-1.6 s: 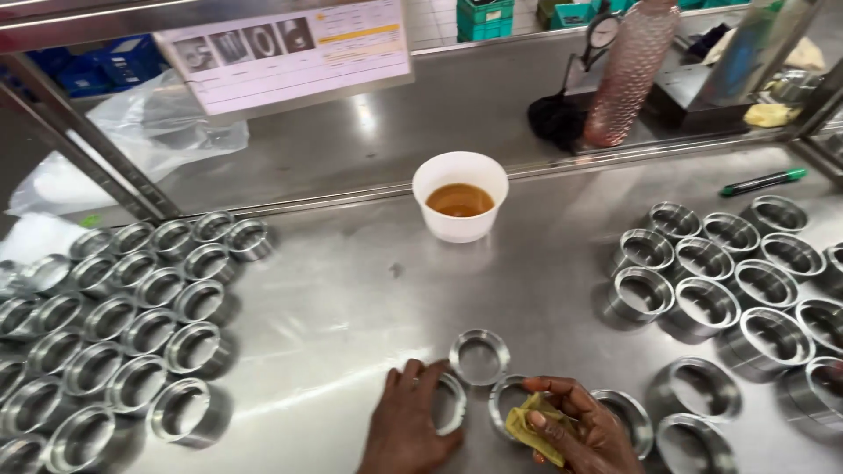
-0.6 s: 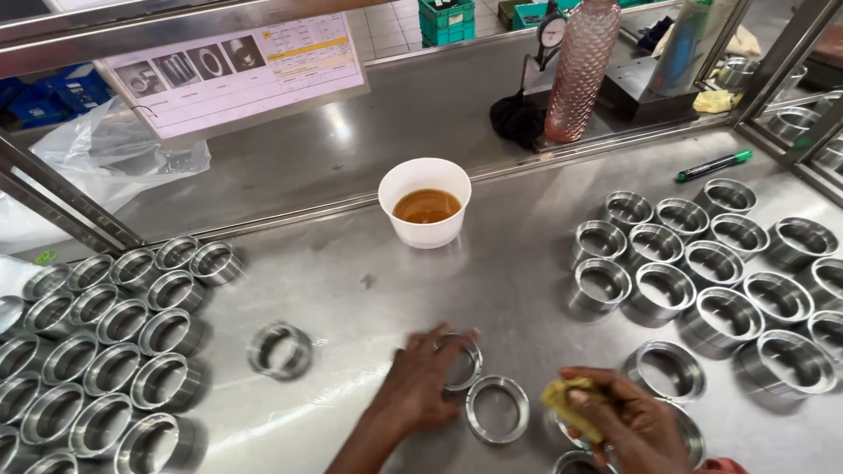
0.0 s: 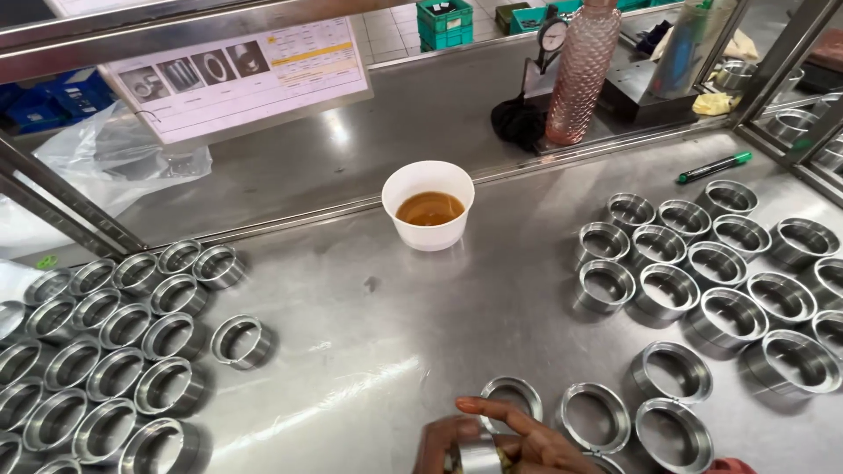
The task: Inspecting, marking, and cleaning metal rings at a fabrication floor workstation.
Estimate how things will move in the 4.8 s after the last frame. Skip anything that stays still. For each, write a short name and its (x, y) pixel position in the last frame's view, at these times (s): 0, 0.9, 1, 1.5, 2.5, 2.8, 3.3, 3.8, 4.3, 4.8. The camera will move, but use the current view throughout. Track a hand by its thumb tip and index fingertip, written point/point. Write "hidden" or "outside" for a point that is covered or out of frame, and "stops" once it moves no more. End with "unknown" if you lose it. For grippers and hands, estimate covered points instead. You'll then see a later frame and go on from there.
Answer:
yellow wiping cloth: (506, 456) (545, 451) (549, 450) (656, 409) (554, 461) (693, 436) (611, 460) (681, 446) (758, 430) (662, 446)
metal ring: (478, 454) (320, 345) stops
metal ring: (511, 402) (527, 448) (519, 442) (380, 377) stops
metal ring: (599, 465) (599, 465) (599, 465) (599, 465) (525, 462) (439, 373) (425, 365) stops
metal ring: (594, 417) (594, 417) (594, 417) (594, 417) (594, 417) (594, 417) (582, 452) (585, 467) (471, 376) (476, 363)
metal ring: (673, 436) (673, 436) (673, 436) (673, 436) (673, 436) (673, 436) (673, 436) (673, 436) (673, 436) (606, 412)
left hand: (477, 449)/(464, 429) (531, 448)/(510, 420) (533, 451)/(514, 430) (486, 452)/(485, 407) (523, 454)/(522, 432) (539, 435)/(534, 351) (585, 452)/(557, 421) (585, 469)/(569, 463) (536, 419)/(548, 368) (624, 458)/(588, 399)
right hand: (522, 453)/(468, 407) (575, 433)/(537, 400) (557, 446)/(527, 402) (654, 405)/(663, 355) (585, 445)/(559, 403) (688, 424)/(704, 380) (628, 455)/(624, 408) (625, 456)/(566, 416) (766, 441)/(777, 389) (723, 446)/(725, 409)

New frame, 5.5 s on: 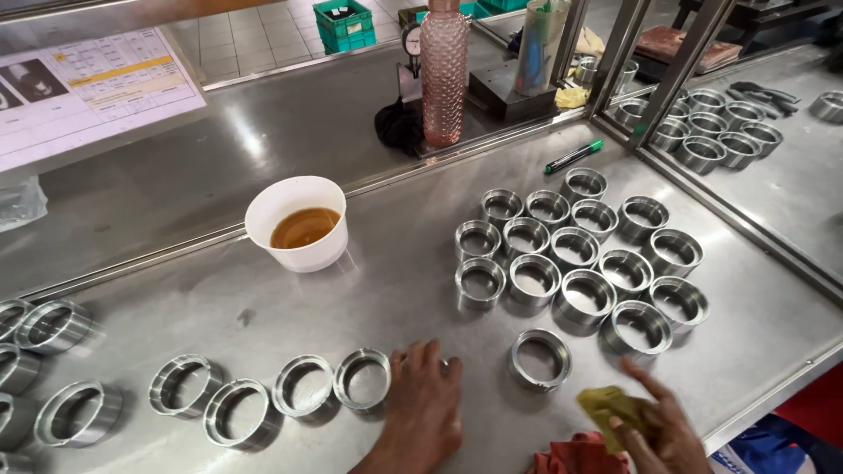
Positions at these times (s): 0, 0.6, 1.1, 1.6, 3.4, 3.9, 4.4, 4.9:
yellow wiping cloth: (610, 412) (569, 406) (540, 401) (550, 391) hidden (548, 398) (538, 393) (483, 393)
metal ring: (424, 373) (422, 363) (422, 363) (335, 325) (97, 306) (37, 324) stops
metal ring: (540, 358) (519, 420) (478, 429) (396, 318) (146, 267) (98, 307) stops
left hand: (459, 418)/(466, 367) (529, 433)/(508, 396) (491, 455)/(495, 402) (429, 318)/(397, 293) (188, 264)/(142, 248) (180, 328)/(156, 302) (184, 355)/(160, 322) (295, 454)/(294, 415)
right hand: (615, 417)/(619, 375) (553, 437)/(539, 381) (552, 401)/(533, 366) (569, 393)/(556, 362) unknown

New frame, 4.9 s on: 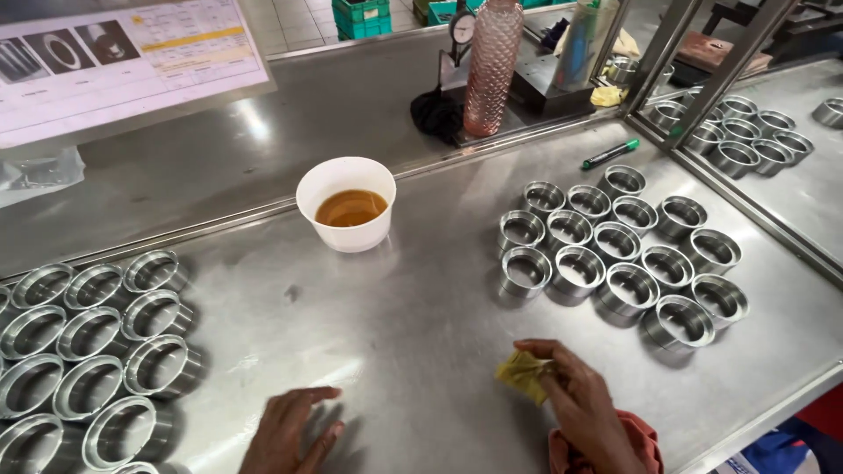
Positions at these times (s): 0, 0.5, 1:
yellow wiping cloth: (524, 374) (467, 253) (467, 253)
red rag: (619, 445) (619, 445) (411, 396)
left hand: (341, 424)/(338, 387) (349, 441)/(349, 422) (290, 436)/(291, 422)
right hand: (537, 378)/(517, 350) (528, 293)/(520, 265) (416, 386)/(392, 357)

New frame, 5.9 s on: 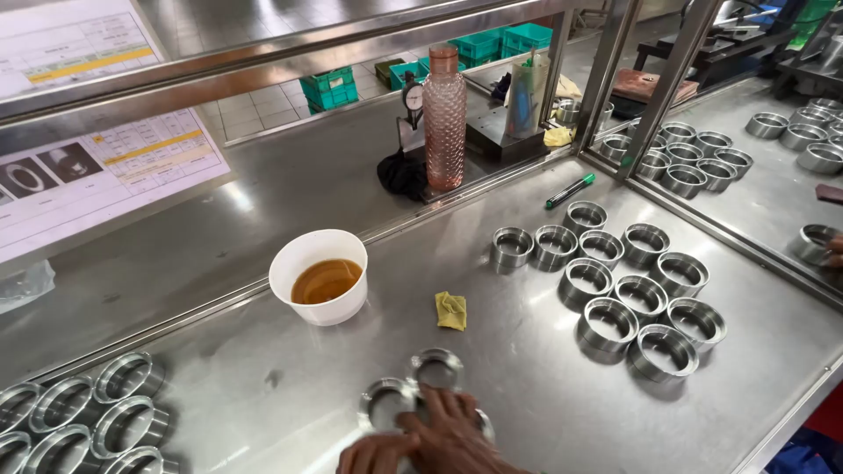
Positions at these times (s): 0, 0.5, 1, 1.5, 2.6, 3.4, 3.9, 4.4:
yellow wiping cloth: (450, 311) (451, 310) (430, 234) stops
metal ring: (511, 248) (511, 248) (512, 247) (435, 335) (425, 341) stops
metal ring: (555, 245) (555, 245) (557, 244) (484, 354) (457, 383) stops
metal ring: (436, 371) (385, 365) stops
metal ring: (468, 428) (425, 414) (425, 414) (425, 414) (419, 402) (410, 412) stops
metal ring: (387, 404) (353, 402) (345, 397) (339, 397) stops
metal ring: (586, 280) (586, 280) (586, 280) (586, 280) (512, 300) (463, 311) stops
metal ring: (640, 298) (640, 298) (640, 298) (640, 298) (566, 294) (549, 336) (477, 419) outside
metal ring: (609, 325) (609, 325) (609, 325) (609, 325) (543, 336) (497, 348) stops
metal ring: (694, 324) (694, 324) (694, 324) (694, 324) (694, 324) (694, 324) (694, 324) (642, 401)
metal ring: (664, 354) (664, 354) (664, 354) (664, 354) (664, 354) (664, 354) (663, 357) (589, 424)
left hand: (414, 459)/(407, 438) (418, 432)/(403, 382) (403, 412)/(391, 379) (403, 410)/(390, 381) (452, 387)/(420, 354) (394, 433)/(368, 395) unknown
right hand: (412, 449)/(406, 422) (446, 303)/(456, 293) (511, 254)/(520, 233) (445, 360)/(447, 344) (558, 331)/(512, 308) (540, 370)/(543, 360) (594, 362)/(592, 336) (597, 416)/(598, 389)

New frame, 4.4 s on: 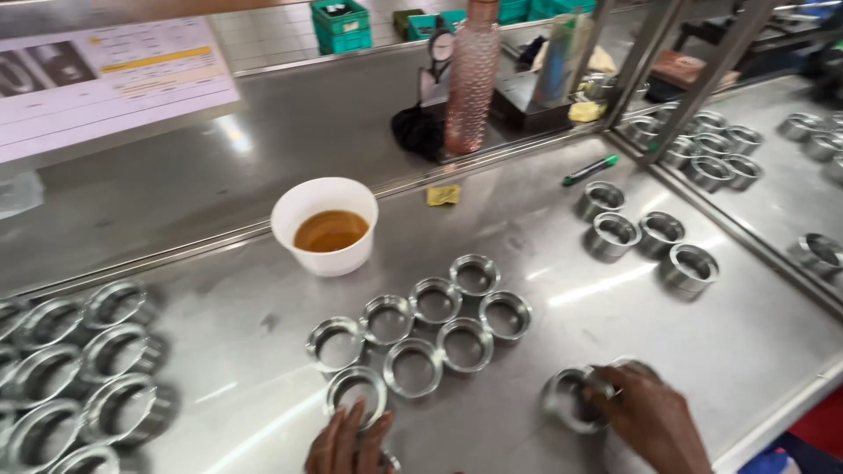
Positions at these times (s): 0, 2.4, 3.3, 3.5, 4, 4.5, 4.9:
metal ring: (602, 200) (628, 341) (537, 424) (533, 424) outside outside outside
metal ring: (613, 236) (571, 339) (527, 364) stops
metal ring: (660, 233) (609, 390) outside outside outside outside hidden
metal ring: (690, 269) (680, 391) outside outside outside (509, 459) (511, 457)
metal ring: (504, 316) (504, 316) (504, 316) (504, 316) (504, 316) (504, 316) (485, 319)
metal ring: (635, 381) (474, 396) stops
metal ring: (577, 398) (428, 437) stops
right hand: (587, 392)/(590, 366) (617, 379)/(582, 350) outside/(508, 425) outside/(516, 431) outside outside (487, 358)/(486, 317)

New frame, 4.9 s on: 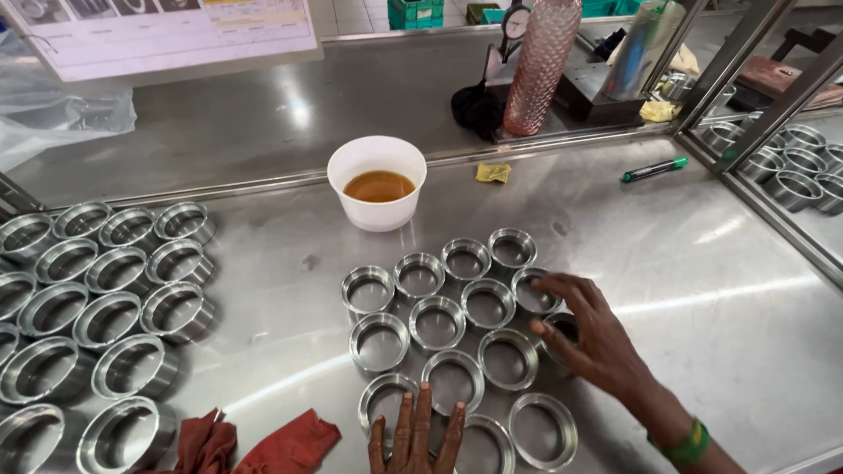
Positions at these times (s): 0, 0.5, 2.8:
metal ring: (511, 249) (511, 246) (474, 255)
metal ring: (535, 291) (532, 290) (502, 297)
left hand: (454, 432)/(456, 400) (457, 427)/(456, 402) (305, 373)/(313, 410)
right hand: (534, 323)/(538, 287) (504, 291)/(502, 254) (402, 320)/(419, 314)

